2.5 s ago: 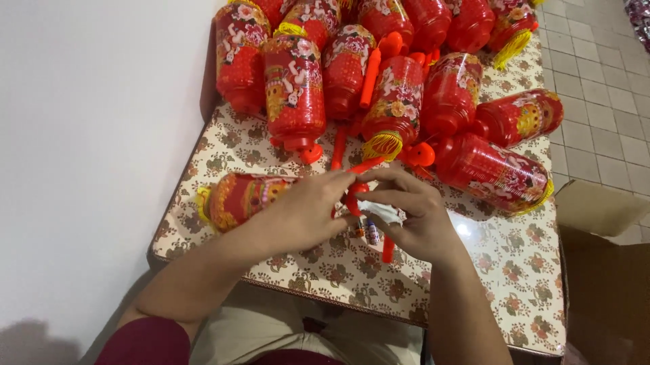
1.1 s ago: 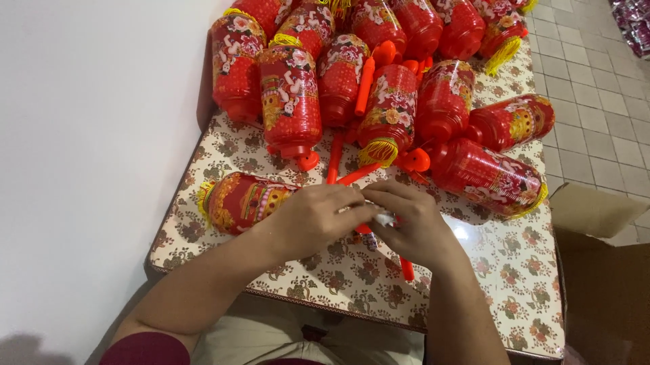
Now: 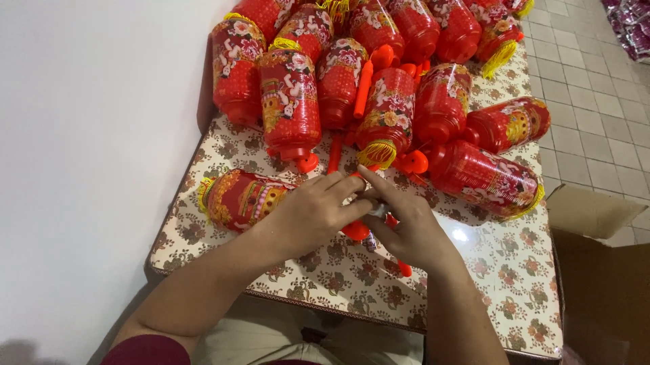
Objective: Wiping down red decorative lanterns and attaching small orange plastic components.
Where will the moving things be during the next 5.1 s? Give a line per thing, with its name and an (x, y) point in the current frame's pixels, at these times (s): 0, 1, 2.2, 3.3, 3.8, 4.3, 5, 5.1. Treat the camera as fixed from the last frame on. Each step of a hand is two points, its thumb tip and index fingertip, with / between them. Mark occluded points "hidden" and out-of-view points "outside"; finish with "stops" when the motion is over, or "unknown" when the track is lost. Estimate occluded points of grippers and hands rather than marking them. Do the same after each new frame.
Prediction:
red lantern with yellow tassel: (258, 201) (262, 194) (255, 186) (255, 188) (253, 189) (254, 187) stops
crumpled white tissue: (377, 211) (360, 201) (362, 208) (361, 196) (364, 201) (364, 203) (364, 206) (361, 210)
orange plastic lantern handle: (376, 235) (390, 217) (391, 223) (386, 218) stops
left hand: (358, 203)/(373, 202) (352, 210)/(347, 208) (353, 220)/(357, 213) (355, 204)/(353, 193) (358, 207)/(354, 202) (356, 207)/(352, 202) stops
right hand: (365, 216)/(361, 167) (375, 208)/(360, 169) (358, 226)/(352, 197) (361, 221)/(360, 171) (360, 214)/(357, 171) (357, 220)/(354, 174) (353, 227)/(352, 179) (357, 225)/(359, 178)

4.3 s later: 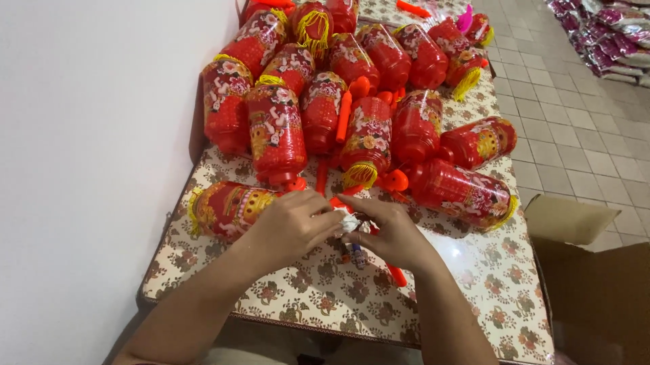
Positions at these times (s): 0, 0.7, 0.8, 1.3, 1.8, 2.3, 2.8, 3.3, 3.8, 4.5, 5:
crumpled white tissue: (348, 221) (348, 224) (345, 228) (347, 227) (348, 227) (354, 217) (353, 209) (353, 206) stops
orange plastic lantern handle: (372, 235) (372, 237) (371, 235) (370, 237) (363, 240) (362, 240) (357, 239) (354, 237) (350, 226) stops
left hand: (341, 225)/(337, 221) (342, 226)/(338, 221) (340, 229)/(336, 223) (342, 234)/(342, 223) (329, 239)/(338, 207) (336, 233)/(336, 209) (333, 233)/(340, 200) (331, 238)/(336, 208) (337, 234)/(333, 205) stops
right hand: (343, 238)/(337, 194) (340, 245)/(336, 199) (343, 242)/(342, 198) (340, 237)/(339, 206) (346, 220)/(337, 205) (339, 221)/(335, 201) (341, 212)/(333, 197) (339, 214)/(344, 193) (332, 227)/(337, 211) (348, 215)/(344, 204) (345, 218)/(344, 204)

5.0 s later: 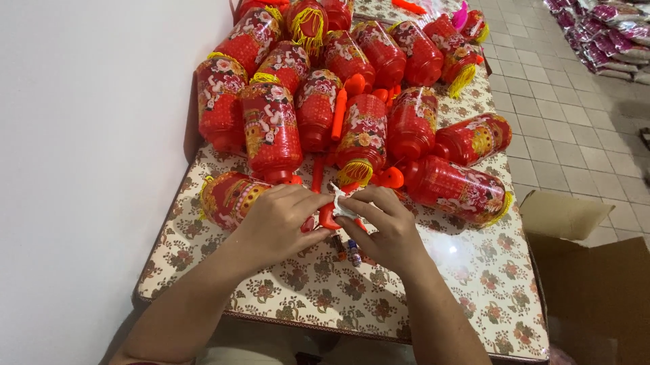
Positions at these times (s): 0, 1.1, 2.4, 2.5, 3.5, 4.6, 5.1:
crumpled white tissue: (342, 203) (347, 199) (353, 218) (353, 220) (363, 229) (355, 215) (343, 203)
orange plastic lantern handle: (343, 225) (346, 224) (356, 236) (356, 237) (352, 239) (349, 237) (348, 231)
left hand: (330, 231)/(331, 202) (331, 229)/(334, 207) (329, 234)/(339, 216) (325, 236)/(337, 217) (317, 246)/(331, 221) (328, 251)/(334, 211) (326, 248)/(327, 203)
right hand: (340, 215)/(339, 201) (349, 210)/(342, 201) (344, 223)/(347, 220) (346, 226)/(349, 223) (351, 232)/(347, 235) (366, 224)/(342, 206) (354, 214)/(349, 207)

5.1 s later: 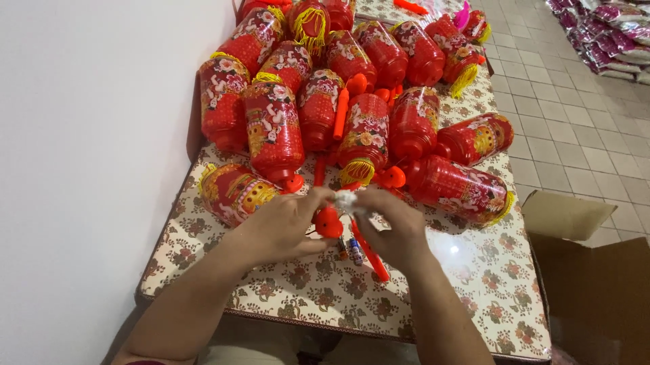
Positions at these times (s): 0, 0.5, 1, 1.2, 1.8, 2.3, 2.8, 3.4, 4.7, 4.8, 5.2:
red lantern with yellow tassel: (247, 199) (250, 202) (258, 208) (266, 213) (257, 204) (250, 201) (249, 202) (246, 204) (245, 205) (251, 204) (263, 210)
crumpled white tissue: (344, 201) (328, 195) (374, 178) (363, 191) (366, 201) (391, 189) (347, 184) (346, 206) (348, 189) (357, 192) (355, 192)
orange plastic lantern handle: (349, 229) (319, 211) (333, 197) (336, 191) (341, 211) (336, 203) (332, 204) (333, 207) (332, 193) (336, 192) (338, 195)
left hand: (327, 245)/(329, 201) (333, 223)/(323, 158) (346, 218)/(339, 178) (356, 217)/(340, 172) (348, 237)/(356, 189) (346, 225)/(346, 185) (341, 223)/(345, 172) (328, 220)/(352, 176) (333, 201)/(343, 170) (333, 202)/(344, 170) (336, 209)/(343, 172)
right hand: (355, 212)/(350, 204) (345, 217)/(327, 216) (381, 194)/(381, 193) (374, 207)/(375, 203) (350, 207)/(349, 195) (392, 187)/(391, 180) (354, 210)/(338, 188) (347, 211)/(343, 199) (353, 198)/(352, 186) (351, 202)/(357, 186) (352, 201)/(352, 186)

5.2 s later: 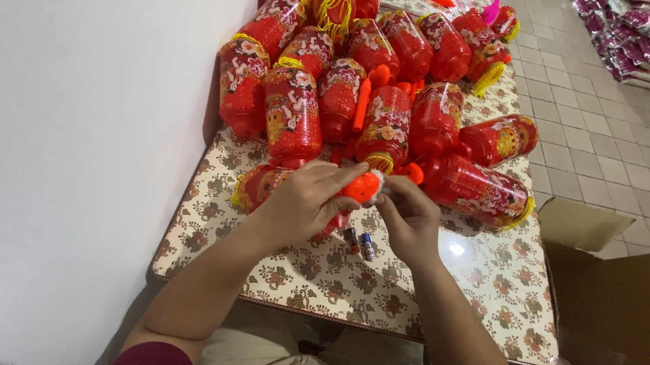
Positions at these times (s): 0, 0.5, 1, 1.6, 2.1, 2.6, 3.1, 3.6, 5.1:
red lantern with yellow tassel: (284, 198) (294, 201) (305, 207) (305, 208) (303, 208) (304, 211) (278, 219) (292, 259) (311, 279)
crumpled white tissue: (377, 187) (382, 190) (378, 193) (380, 196) (363, 219) (389, 197) (415, 184) (337, 268) (329, 268)
orange plastic lantern handle: (359, 189) (367, 193) (363, 201) (363, 207) (360, 201) (367, 215) (349, 248) stops
left hand: (359, 202)/(369, 166) (363, 208)/(374, 174) (364, 217)/(375, 184) (363, 219)/(380, 185) (357, 211)/(376, 181) (367, 227)/(383, 192) (294, 255)/(317, 189) (322, 289)/(298, 203) (304, 258)/(312, 230)
right hand: (374, 196)/(374, 180) (370, 206)/(379, 183) (372, 207)/(378, 193) (373, 204)/(381, 198) (364, 217)/(366, 222) (385, 205)/(391, 198) (412, 187)/(423, 181) (331, 278)/(337, 268) (342, 278)/(332, 280)

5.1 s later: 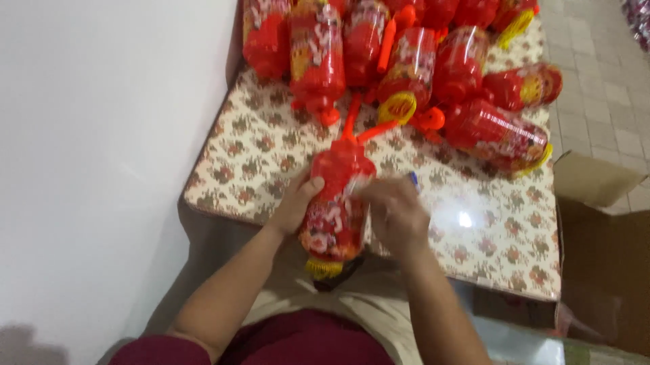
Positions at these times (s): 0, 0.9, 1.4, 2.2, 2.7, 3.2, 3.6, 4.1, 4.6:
red lantern with yellow tassel: (336, 203) (329, 191) (330, 184) (336, 176) (329, 175) (324, 189) (305, 159) (317, 170) (328, 169)
crumpled white tissue: (356, 186) (347, 162) (336, 206) (353, 181) (353, 173) (356, 154) (364, 168) (373, 181) (374, 179)
left hand: (331, 179)/(337, 161) (305, 161)/(332, 163) (308, 155)/(329, 158) (329, 155)/(330, 136) (303, 154)/(325, 150) (297, 166)/(326, 156) (271, 152)/(302, 144) (293, 151)/(308, 139) (313, 155)/(309, 141)
right hand: (369, 194)/(359, 197) (363, 163)/(350, 164) (351, 210)/(333, 213) (369, 187)/(357, 189) (367, 177)/(353, 177) (365, 163)/(356, 161) (338, 228)/(336, 228) (378, 185)/(372, 178) (384, 185)/(376, 182)

